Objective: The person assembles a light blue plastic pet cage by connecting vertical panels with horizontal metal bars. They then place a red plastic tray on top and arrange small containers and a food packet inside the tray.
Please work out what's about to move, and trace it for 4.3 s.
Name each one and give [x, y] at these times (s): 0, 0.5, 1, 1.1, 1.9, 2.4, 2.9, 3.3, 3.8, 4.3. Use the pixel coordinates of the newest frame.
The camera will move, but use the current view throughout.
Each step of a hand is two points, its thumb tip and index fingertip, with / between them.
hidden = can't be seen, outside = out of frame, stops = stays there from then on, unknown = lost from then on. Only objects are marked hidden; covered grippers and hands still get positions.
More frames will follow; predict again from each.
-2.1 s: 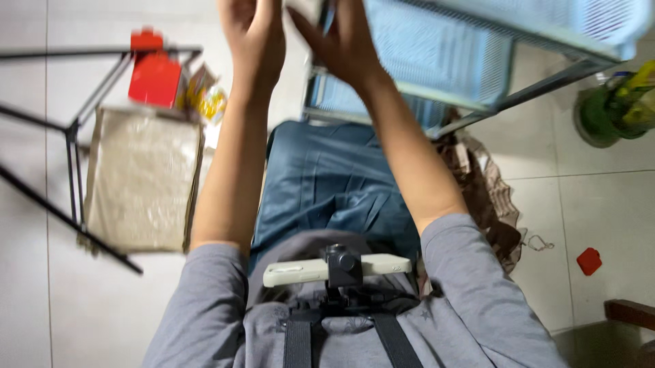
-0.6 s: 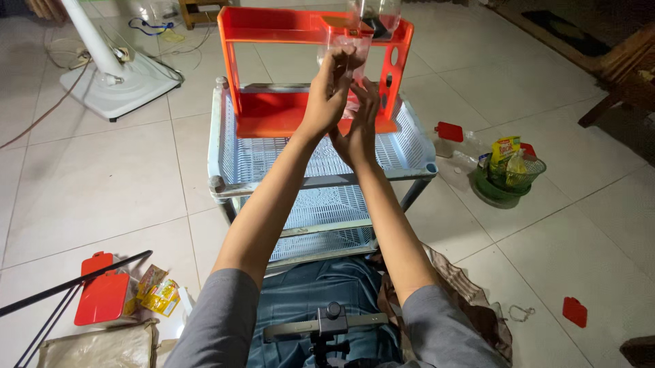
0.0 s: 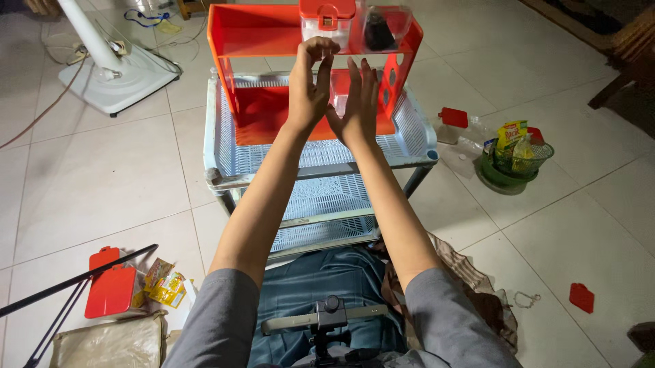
clear container with red lid and white contents: [327, 22] [334, 28] [335, 80] [330, 81] [308, 89] [304, 92] [309, 94] stops
clear lidless container with dark contents: [385, 29] [385, 29] [385, 29] [385, 29] [349, 127] [353, 126] [348, 143] [348, 141] [351, 135] [336, 138]
small clear container with red lid: [342, 92] [342, 92] hidden hidden hidden hidden [369, 87] [376, 88] [383, 82] [383, 82]
left hand: [328, 56]/[327, 45] [337, 57]/[341, 28] [343, 101]/[316, 103] [337, 99]/[311, 103] [322, 123]/[322, 101] [322, 119]/[329, 92] [357, 157]/[334, 98] [366, 146]/[335, 105] [365, 137]/[333, 104] [337, 97]/[327, 130]
right hand: [327, 107]/[352, 60] [325, 121]/[350, 75] [347, 106]/[376, 67] [356, 108]/[372, 67] [357, 87]/[368, 79] [365, 80]/[375, 80] [355, 87]/[369, 79] [373, 84]/[372, 86] [369, 150]/[375, 140] [373, 100]/[363, 96]

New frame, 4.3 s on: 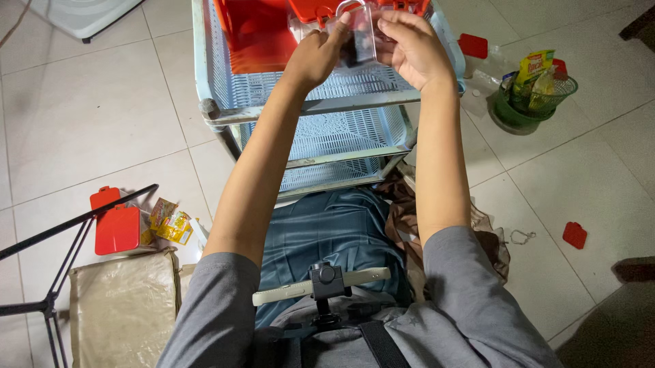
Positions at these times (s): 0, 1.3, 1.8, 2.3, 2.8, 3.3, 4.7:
clear container with red lid and white contents: [312, 18] hidden hidden hidden [302, 8] [316, 11] [306, 2]
clear lidless container with dark contents: [357, 39] hidden hidden [346, 54] [366, 27] [360, 11] [347, 10]

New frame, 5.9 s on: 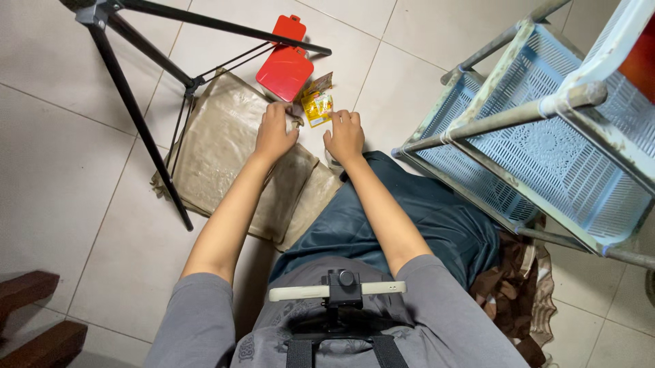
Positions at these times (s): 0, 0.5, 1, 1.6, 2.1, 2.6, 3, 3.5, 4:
large square container with red lid: [285, 74] [295, 71] [332, 108] [333, 93] stops
small narrow container with red lid: [289, 32] [289, 32] [289, 32] [289, 32] [299, 13] [278, 79] [330, 93] [318, 99] hidden
left hand: [296, 130]/[290, 105] [303, 102]/[274, 63] [324, 142]/[301, 104] [285, 190]/[263, 145] [277, 187]/[263, 141] [281, 189]/[265, 143] [282, 194]/[266, 152] [318, 197]/[316, 191] [314, 123]/[305, 112]
right hand: [328, 133]/[330, 116] [329, 131]/[329, 122] [328, 131]/[330, 120] [286, 98]/[284, 64] [284, 40]/[290, 6] [273, 99]/[273, 63] [319, 116]/[330, 70] [344, 151]/[362, 113] [345, 160]/[358, 135]

